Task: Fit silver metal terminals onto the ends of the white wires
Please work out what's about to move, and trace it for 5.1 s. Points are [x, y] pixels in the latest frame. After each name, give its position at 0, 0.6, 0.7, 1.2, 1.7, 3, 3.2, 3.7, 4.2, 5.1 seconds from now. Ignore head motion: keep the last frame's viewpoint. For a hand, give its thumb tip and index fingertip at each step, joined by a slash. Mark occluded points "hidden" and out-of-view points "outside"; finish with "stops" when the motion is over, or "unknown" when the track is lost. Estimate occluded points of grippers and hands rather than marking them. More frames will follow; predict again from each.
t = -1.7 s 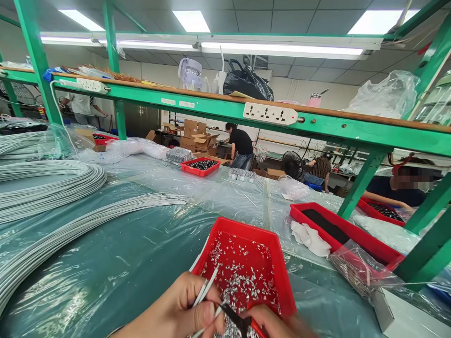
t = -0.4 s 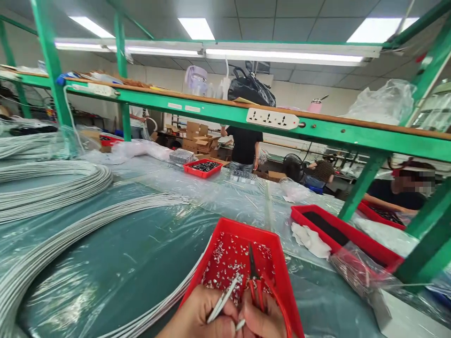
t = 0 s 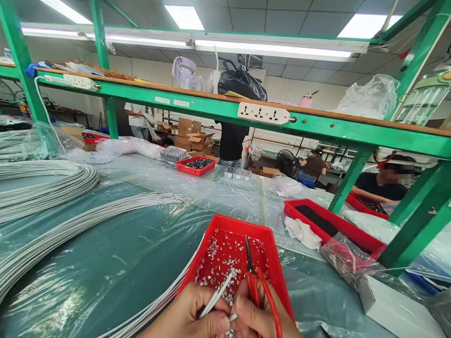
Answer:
red-handled snips: [253, 280] [252, 278] [254, 277] [259, 285] [258, 285] [263, 275] [266, 268] [253, 276] [250, 276] [258, 287]
bunch of white wires: [214, 302] [213, 298] [213, 297] [209, 292] [211, 292] [216, 300] [214, 297] [211, 293] [212, 293] [213, 298]
left hand: [237, 319]/outside [232, 305]/[231, 331] [234, 304]/[229, 323] [231, 298]/[222, 316] [235, 299]/[221, 313] [233, 316]/[231, 324] [238, 312]/[225, 321] [244, 307]/[226, 318] [235, 302]/[227, 310] [221, 299]/[223, 314]
right hand: [237, 297]/[238, 308] [239, 286]/[234, 311] [240, 283]/[237, 310] [234, 297]/[238, 297] [234, 298]/[240, 297] [240, 283]/[250, 291] [247, 279]/[246, 270] [241, 286]/[241, 301] [243, 285]/[236, 303] [233, 304]/[243, 298]

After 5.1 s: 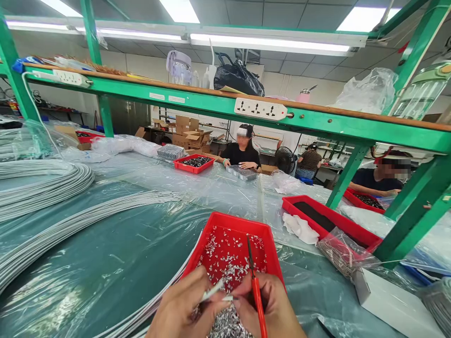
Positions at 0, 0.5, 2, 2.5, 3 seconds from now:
red-handled snips: [255, 283] [256, 285] [252, 293] [269, 280] [260, 268]
bunch of white wires: [209, 295] [208, 294] [212, 279] [214, 284] [215, 288]
left hand: [218, 296]/[219, 311] [232, 295]/[222, 314] [230, 279]/[222, 294] unknown
right hand: [229, 300]/[240, 294] [228, 303]/[240, 296] outside/[244, 287] [258, 309]/[245, 288] [247, 279]/[242, 303]

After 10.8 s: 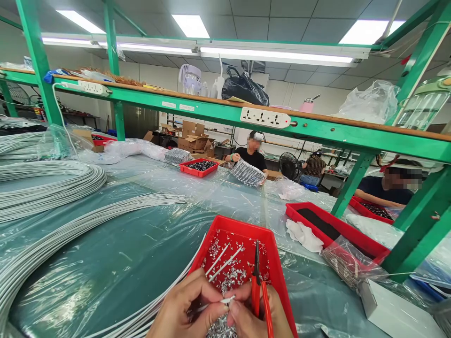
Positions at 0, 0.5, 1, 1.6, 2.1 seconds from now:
red-handled snips: hidden hidden [257, 288] [253, 282] [246, 284]
bunch of white wires: [211, 300] [212, 304] [212, 307] [214, 302] [214, 312]

